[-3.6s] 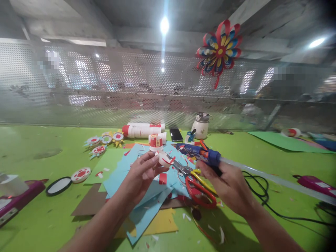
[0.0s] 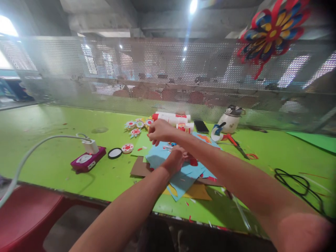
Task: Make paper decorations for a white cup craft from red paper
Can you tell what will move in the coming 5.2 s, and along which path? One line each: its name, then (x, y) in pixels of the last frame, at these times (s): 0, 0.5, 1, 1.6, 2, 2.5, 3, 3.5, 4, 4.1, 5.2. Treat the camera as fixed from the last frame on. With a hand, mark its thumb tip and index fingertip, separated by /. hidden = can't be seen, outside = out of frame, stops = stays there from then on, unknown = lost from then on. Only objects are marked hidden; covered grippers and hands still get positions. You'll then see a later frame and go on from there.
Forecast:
small white paper cup piece with red trim: hidden (201, 149) (209, 154) (210, 155) (211, 156) (211, 158) (214, 157) (214, 157) (215, 156) (214, 156) (206, 152)
small red paper strip: (149, 129) (216, 145) (217, 151) (212, 151) (212, 152) (212, 154) (212, 151) (212, 150) (212, 150) (211, 150) (208, 145)
right hand: (151, 138)/(150, 141) (219, 148)/(219, 147) (219, 152)/(221, 154) (213, 152)/(215, 154) (213, 153)/(216, 155) (214, 155)/(216, 157) (216, 152)/(218, 155) (217, 153)/(218, 155) (215, 152)/(217, 154) (215, 152)/(216, 154) (221, 145)/(220, 148)

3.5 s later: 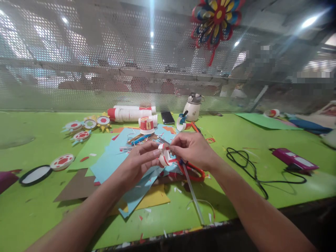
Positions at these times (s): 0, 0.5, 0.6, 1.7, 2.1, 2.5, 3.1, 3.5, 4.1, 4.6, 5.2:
small white paper cup piece with red trim: (164, 156) (164, 155) (164, 155) (158, 151) (159, 152) (160, 154) (160, 153) (161, 149) (158, 147) (152, 144) (151, 143)
blue hot glue gun: (183, 162) (183, 162) (183, 162) (183, 162) (183, 162) (183, 162) hidden hidden hidden (182, 154) (193, 138)
small red paper strip: (165, 146) (165, 146) (164, 146) (159, 142) hidden hidden hidden hidden hidden hidden hidden
left hand: (161, 152)/(165, 147) (163, 152)/(166, 148) (162, 152)/(165, 147) (154, 144)/(161, 142) (155, 145)/(161, 144) (158, 147)/(162, 145) (156, 145)/(162, 144) (156, 147)/(163, 140) (155, 145)/(161, 139) (148, 138)/(154, 137) (145, 138)/(152, 134)
right hand: (170, 149)/(171, 151) (168, 149)/(171, 150) (168, 149)/(170, 149) (174, 139)/(174, 141) (166, 147)/(167, 150) (166, 150)/(166, 153) (166, 151)/(167, 153) (166, 149)/(169, 152) (165, 145)/(168, 149) (191, 158)/(188, 155) (195, 149)/(191, 141)

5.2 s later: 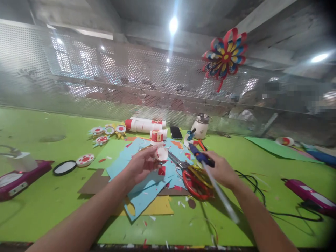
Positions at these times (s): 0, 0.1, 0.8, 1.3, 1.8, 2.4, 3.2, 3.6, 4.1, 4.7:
blue hot glue gun: (200, 155) (205, 151) (187, 155) (188, 157) (189, 158) (191, 158) (189, 159) (191, 159) (190, 160) (192, 156)
right hand: (201, 165)/(198, 158) (203, 160)/(200, 156) (188, 162)/(186, 166) (187, 163)/(187, 167) (188, 165)/(187, 170) (190, 165)/(188, 169) (189, 166)/(187, 171) (190, 166)/(187, 169) (189, 166)/(185, 168) (193, 163)/(192, 160)

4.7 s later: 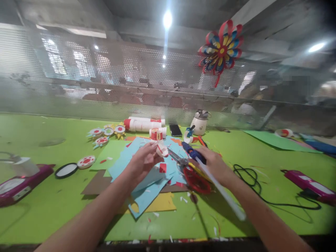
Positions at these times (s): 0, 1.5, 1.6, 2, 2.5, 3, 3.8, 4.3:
small white paper cup piece with red trim: (162, 150) hidden hidden (166, 155) (171, 157) (173, 159) stops
blue hot glue gun: (193, 153) (187, 164) stops
small red paper strip: (103, 161) hidden hidden (171, 140) (180, 146) (176, 150) stops
right hand: (194, 160)/(193, 157) (105, 160)/(103, 161) (107, 154)/(106, 155) (175, 139)/(178, 141) (181, 148)/(180, 150) (176, 151)/(178, 153) stops

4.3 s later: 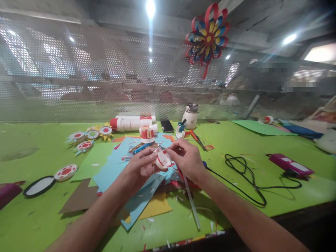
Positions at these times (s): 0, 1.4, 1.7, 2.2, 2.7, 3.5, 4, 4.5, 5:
left hand: (157, 154)/(162, 152) (155, 151)/(162, 150) (155, 152)/(162, 151) (157, 152)/(164, 145) (157, 154)/(163, 145) (157, 165)/(162, 146) (157, 165)/(163, 146) (158, 162)/(163, 147) (157, 159)/(161, 145)
right hand: (166, 150)/(170, 153) (168, 154)/(167, 155) (165, 155)/(168, 158) (168, 153)/(170, 156) (168, 153)/(170, 157) (172, 153)/(170, 152) stops

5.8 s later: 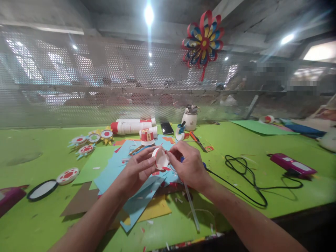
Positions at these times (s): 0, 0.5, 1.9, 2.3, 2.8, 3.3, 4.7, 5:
small white paper cup piece with red trim: (161, 157) (158, 156) (159, 156) (158, 156) (156, 160) (160, 165) (150, 151) (150, 150)
blue hot glue gun: (182, 160) (182, 160) (182, 160) (182, 160) (182, 160) (182, 160) (183, 157) (189, 145)
small red paper strip: hidden (166, 152) (166, 153) (165, 155) (164, 165) (166, 172) hidden hidden
left hand: (156, 159)/(160, 148) (153, 154)/(160, 147) (153, 152)/(161, 148) (152, 152)/(161, 149) (154, 151)/(161, 153) (156, 153)/(163, 161) (143, 147)/(151, 146) (144, 148)/(151, 145)
right hand: (169, 153)/(171, 158) (172, 153)/(170, 152) (170, 148)/(170, 156) (170, 146)/(170, 153) (166, 154)/(164, 152) (164, 160)/(165, 161) (190, 163)/(186, 158) (192, 154)/(188, 155)

